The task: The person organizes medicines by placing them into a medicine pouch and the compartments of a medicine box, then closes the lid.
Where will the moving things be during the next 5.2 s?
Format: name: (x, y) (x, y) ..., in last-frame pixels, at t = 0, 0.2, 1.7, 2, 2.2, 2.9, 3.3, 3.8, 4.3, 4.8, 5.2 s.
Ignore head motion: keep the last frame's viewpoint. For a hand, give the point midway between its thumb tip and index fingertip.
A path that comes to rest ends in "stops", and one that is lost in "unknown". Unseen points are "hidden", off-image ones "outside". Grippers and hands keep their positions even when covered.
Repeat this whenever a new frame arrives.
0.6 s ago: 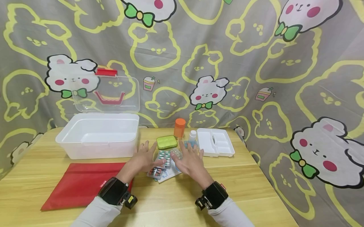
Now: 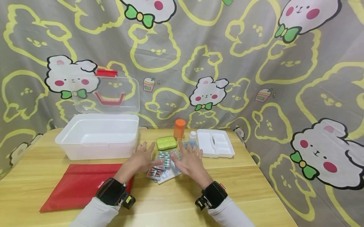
red zippered medicine pouch: (89, 185) (89, 185) hidden hidden hidden (104, 182) (114, 180) (123, 177) (126, 176) (130, 175) (138, 170)
right hand: (176, 148) (175, 147) (163, 153) (162, 154) (162, 154) (161, 155) (159, 158) (159, 161) (160, 159) (163, 157) (168, 153)

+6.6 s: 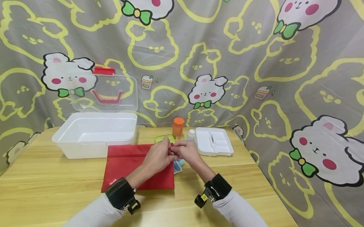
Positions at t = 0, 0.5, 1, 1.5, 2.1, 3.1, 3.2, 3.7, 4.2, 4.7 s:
red zippered medicine pouch: (139, 167) (141, 167) (142, 167) (142, 167) (142, 167) (151, 166) (153, 165) (163, 161) stops
left hand: (174, 154) (175, 153) (172, 151) (169, 155) (169, 157) (143, 157) (138, 156) (124, 154) (124, 155) (130, 145)
right hand: (171, 149) (171, 148) (172, 148) (172, 148) (172, 150) (182, 148) (185, 148) (195, 145) stops

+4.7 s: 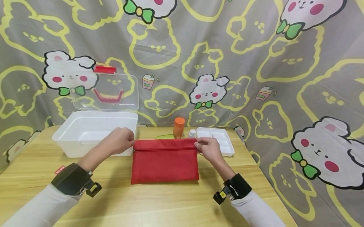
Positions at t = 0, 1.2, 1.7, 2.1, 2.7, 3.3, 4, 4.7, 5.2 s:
red zippered medicine pouch: (166, 161) (166, 161) (167, 162) (167, 162) (160, 145) (141, 148) (143, 157) stops
left hand: (131, 145) (169, 141) (168, 144) (167, 143) (161, 131) (138, 129) (141, 138) (145, 139) (145, 137)
right hand: (195, 144) (194, 144) (195, 143) (194, 140) (194, 137) (190, 142) (166, 144) (151, 144) (152, 144)

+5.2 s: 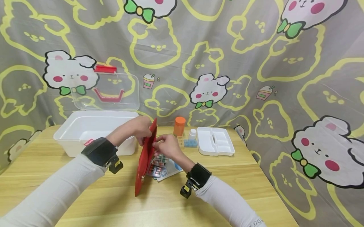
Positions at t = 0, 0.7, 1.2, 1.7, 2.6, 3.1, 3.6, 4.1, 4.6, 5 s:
right hand: (153, 144) (157, 140) (161, 147) (161, 154) (162, 155) (163, 158) (163, 159) (163, 158) (166, 154) (168, 152)

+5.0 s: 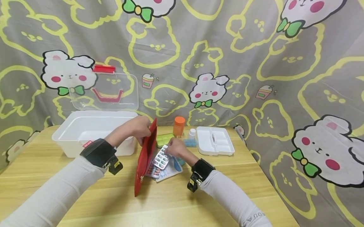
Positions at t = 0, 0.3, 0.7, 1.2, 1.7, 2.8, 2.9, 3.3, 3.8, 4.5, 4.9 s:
blister pack of green capsules: (162, 157) (162, 156) (164, 152) (168, 135) (161, 127) (155, 137) (155, 137) (156, 138) stops
right hand: (167, 152) (166, 149) (167, 144) (170, 127) (165, 119) (159, 130) (159, 131) (159, 133) (159, 134) stops

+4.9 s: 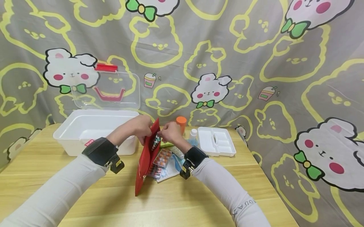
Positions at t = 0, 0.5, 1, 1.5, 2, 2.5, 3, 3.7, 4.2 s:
right hand: (159, 136) (160, 135) (162, 133) (162, 144) (161, 156) (159, 164) (159, 164) (158, 161) (162, 155)

